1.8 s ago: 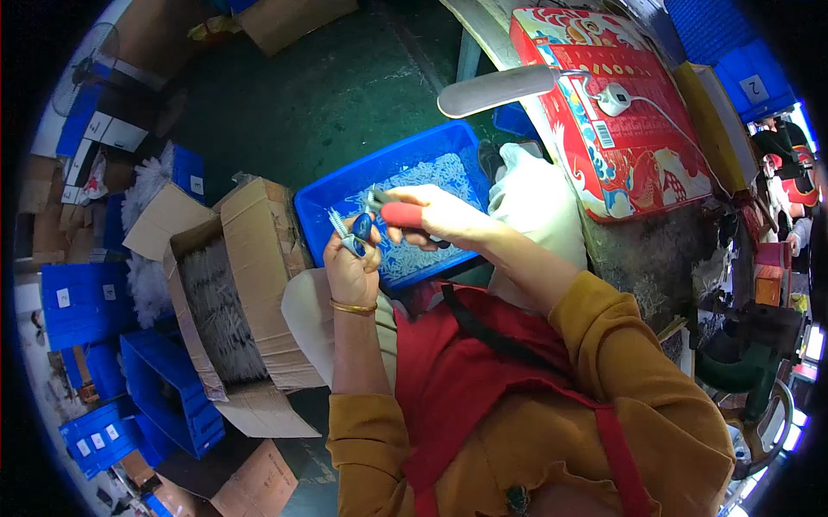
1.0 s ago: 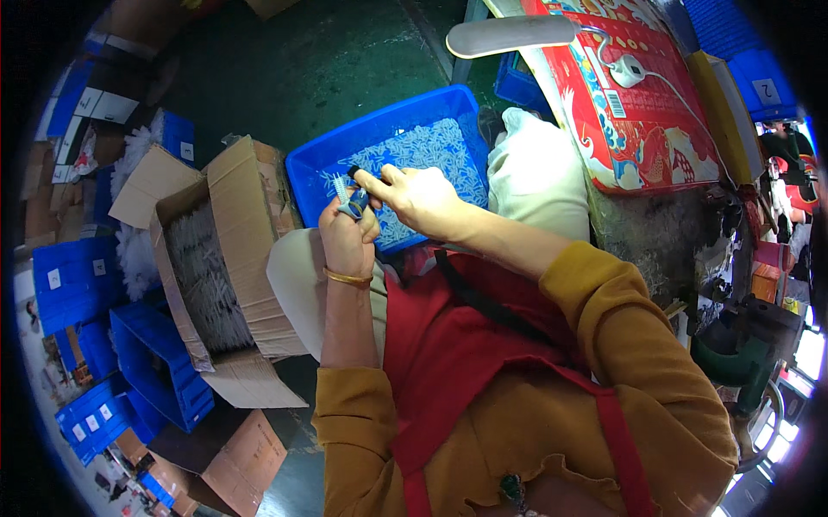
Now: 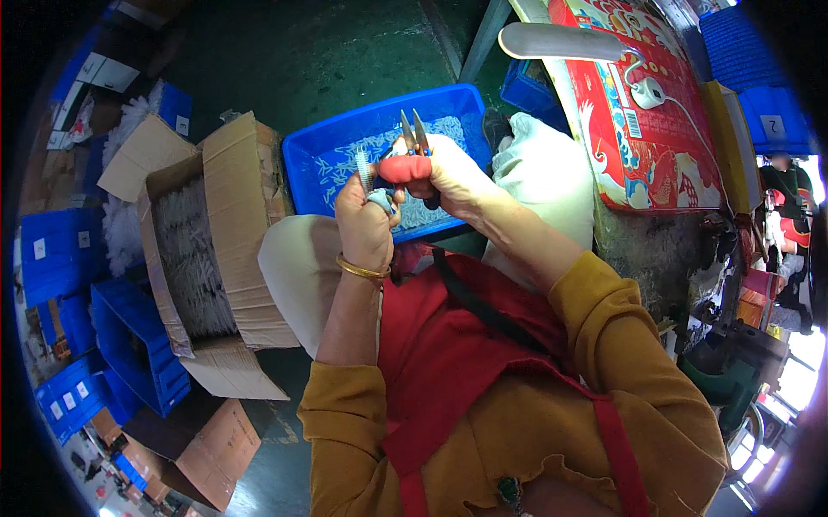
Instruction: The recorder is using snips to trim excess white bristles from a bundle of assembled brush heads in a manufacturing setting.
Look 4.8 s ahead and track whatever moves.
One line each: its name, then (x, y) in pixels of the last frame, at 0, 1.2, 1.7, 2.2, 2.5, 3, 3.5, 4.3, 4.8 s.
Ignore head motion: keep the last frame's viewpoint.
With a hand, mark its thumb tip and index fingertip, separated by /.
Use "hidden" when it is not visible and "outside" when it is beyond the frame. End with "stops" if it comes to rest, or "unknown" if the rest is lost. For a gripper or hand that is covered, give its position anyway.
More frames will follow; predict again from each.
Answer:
metal thread snips: (418, 143) (421, 136) (421, 119) (394, 160) (381, 171) (392, 165) (410, 147) (428, 118) (428, 124)
small bundle of white bristle strips: (365, 174) (375, 187) (357, 161) (366, 169) (363, 172) (363, 168) (370, 165) (373, 164) (374, 145)
left hand: (386, 193)/(389, 163) (385, 182)/(403, 183) (362, 184)/(370, 162) (369, 195)/(384, 183) (367, 199)/(382, 193) (369, 185)/(381, 176) (375, 177)/(385, 163) (381, 188)/(396, 164) (367, 177)/(375, 159)
right hand: (389, 166)/(395, 169) (392, 153)/(396, 161) (413, 140)/(418, 130) (397, 158)/(388, 192) (394, 179)/(368, 156) (401, 183)/(373, 175) (391, 172)/(397, 166) (402, 134)/(411, 133) (410, 137)/(415, 120)

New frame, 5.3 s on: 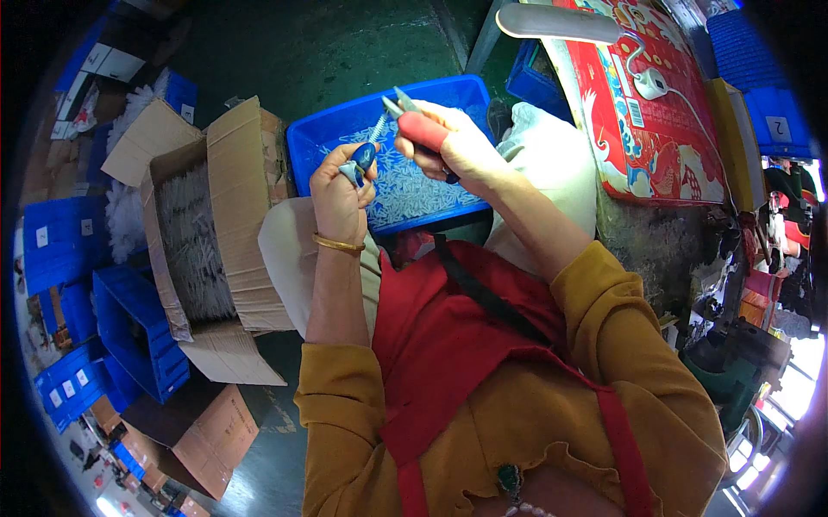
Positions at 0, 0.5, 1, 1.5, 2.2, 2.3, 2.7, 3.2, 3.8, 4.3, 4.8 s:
metal thread snips: (405, 109) (394, 133) (377, 165) (385, 146) (431, 125) (431, 123) (443, 107) (444, 124) (429, 141) stops
small bundle of white bristle strips: (375, 133) (375, 143) (370, 168) (380, 163) (396, 168) (394, 163) (399, 166) hidden hidden hidden hidden
left hand: (362, 167)/(372, 148) (375, 166)/(387, 154) (364, 173)/(376, 161) (368, 168)/(381, 160) (392, 170)/(393, 151) (393, 167)/(395, 146) (397, 180)/(383, 138) (205, 236)/(195, 224) (224, 208)/(222, 204) (226, 204)/(223, 199) (207, 195)/(206, 190)
right hand: (412, 126)/(408, 141) (402, 140)/(408, 166) (396, 172)/(371, 145) (400, 170)/(374, 156) (390, 151)/(401, 145) (395, 141)/(402, 139) (416, 116)/(433, 98) (429, 137)/(427, 146) (421, 156)/(415, 161) (425, 159)/(420, 162) (424, 162)/(422, 166)

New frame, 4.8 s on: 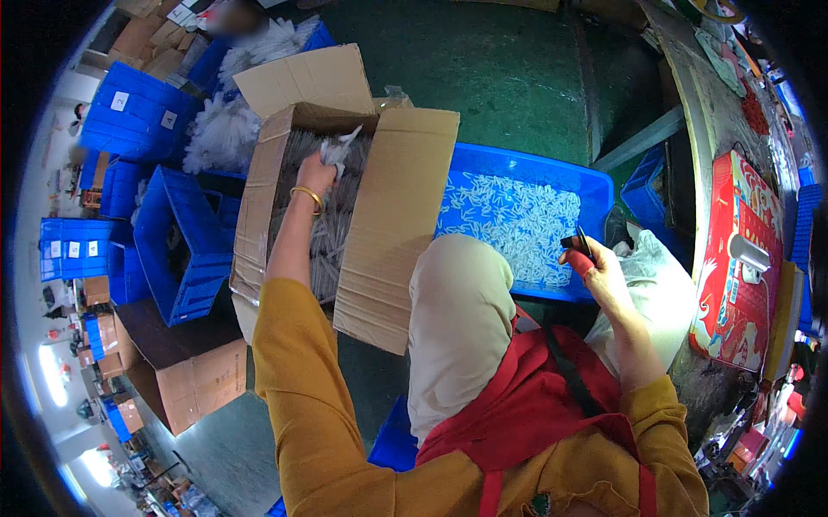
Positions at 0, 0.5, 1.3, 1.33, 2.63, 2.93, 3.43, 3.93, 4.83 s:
metal thread snips: (582, 244) (522, 168) (327, 156) (323, 153) (472, 245) (529, 252) (559, 251) (559, 250) (591, 275)
thick bundle of white bristle strips: (336, 153) (296, 161) (315, 223) (311, 223) (320, 219) (319, 212) (312, 206) (271, 214) (558, 215)
left hand: (334, 167)/(333, 161) (303, 152)/(321, 143) (304, 196)/(327, 184) (301, 199)/(324, 185) (323, 226)/(312, 215) (324, 225)/(307, 210) (313, 214)/(307, 207) (278, 203)/(276, 192) (567, 189)/(583, 186)
right hand: (570, 254)/(565, 256) (503, 179)/(495, 188) (339, 175)/(345, 166) (336, 176)/(342, 166) (457, 262)/(452, 277) (506, 263)/(500, 278) (542, 262)/(532, 264) (544, 261)/(532, 261) (580, 305)/(594, 295)

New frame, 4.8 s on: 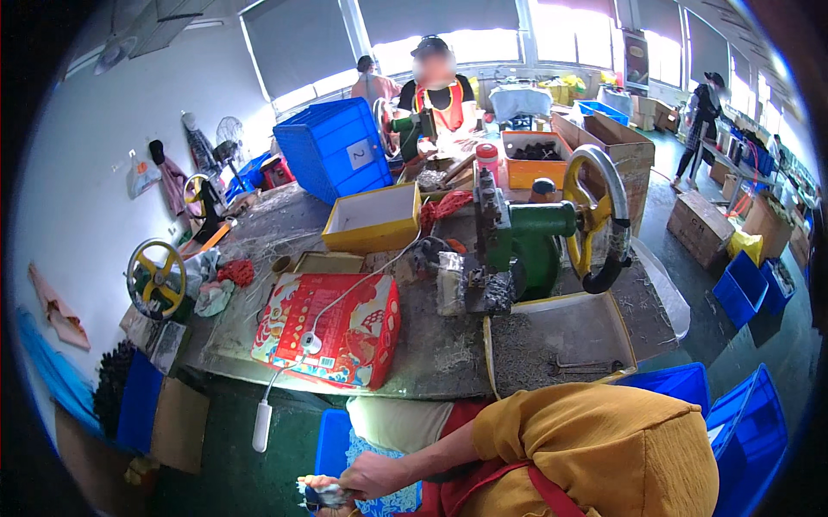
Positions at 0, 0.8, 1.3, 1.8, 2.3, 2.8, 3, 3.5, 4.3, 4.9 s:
thick bundle of white bristle strips: (318, 494) hidden hidden hidden hidden (459, 511) (460, 504) (460, 501) (446, 498) (407, 511)
left hand: (301, 488)/(297, 479) (305, 469)/(307, 466) (309, 501)/(310, 501) (331, 514)/(332, 511) outside outside outside outside (436, 492)/(440, 478) (378, 502)/(382, 485)
right hand: (355, 494)/(349, 484) (342, 478)/(354, 474) (351, 501)/(357, 498) (385, 509)/(375, 505) (438, 504)/(426, 508) (448, 508)/(435, 508) (444, 503)/(434, 505) (463, 497)/(446, 500) (419, 495)/(400, 491) (373, 510)/(364, 504)

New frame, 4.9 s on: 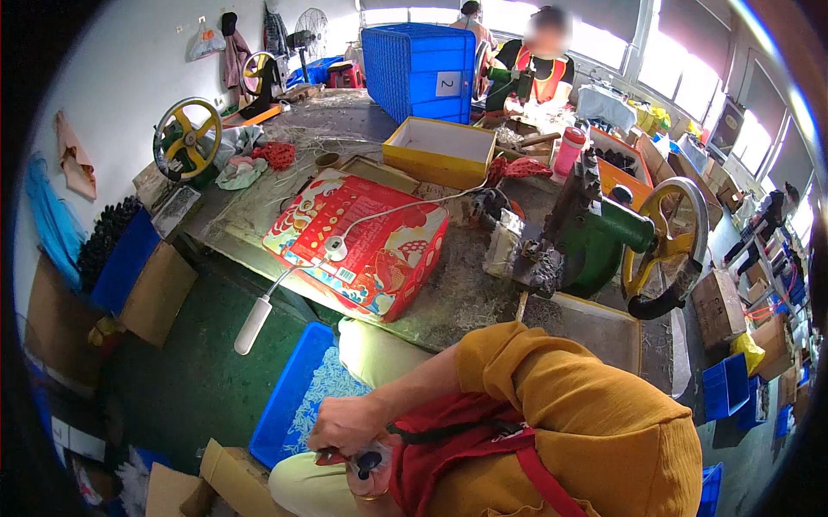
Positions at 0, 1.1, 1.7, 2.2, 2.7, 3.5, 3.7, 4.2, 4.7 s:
metal thread snips: hidden (302, 390) (293, 429) (284, 429) (260, 370) (270, 413) (271, 418) (274, 421) (274, 415)
thick bundle of white bristle strips: (370, 465) (264, 449) (322, 442) (321, 432) (262, 438) stops
left hand: (343, 446)/(354, 429) (266, 442)/(271, 430) (304, 430)/(305, 420) (317, 418)/(325, 411) (262, 434)/(277, 422) (270, 436)/(279, 430) stops
right hand: (336, 454)/(328, 445) (290, 404)/(295, 409) (294, 436)/(278, 428) (284, 431)/(275, 424) (261, 377)/(271, 387) (276, 416)/(286, 423) (276, 418)/(286, 426) (282, 422)/(271, 422) (283, 419)/(285, 430)

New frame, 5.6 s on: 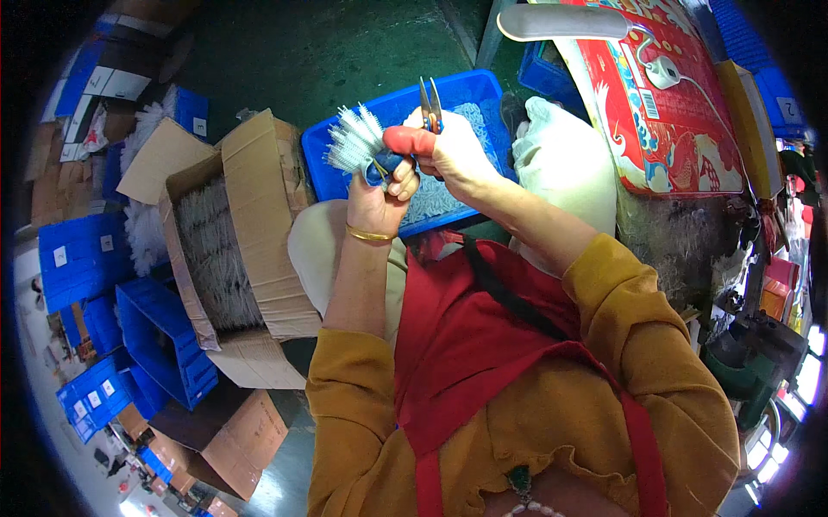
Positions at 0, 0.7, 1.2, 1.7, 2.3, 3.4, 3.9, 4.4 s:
metal thread snips: (432, 114) (427, 116) (424, 118) (434, 97) (453, 79) (396, 131) (383, 164) (401, 139)
thick bundle of white bristle strips: (358, 142) (367, 142) (365, 151) (369, 152) (345, 150) (345, 148) (343, 154) (347, 142)
left hand: (370, 149)/(392, 154) (376, 146)/(384, 148) (378, 157)/(403, 152) (392, 154)/(404, 148) (376, 149)/(388, 144) (363, 146)/(383, 157) (360, 153)/(376, 148) (362, 147)/(389, 152)
right hand: (394, 138)/(403, 140) (395, 164)/(400, 151) (405, 156)/(417, 156) (407, 117)/(416, 115) (425, 95)/(439, 114) (401, 133)/(403, 152) (400, 168)/(380, 144) (405, 157)/(391, 153)

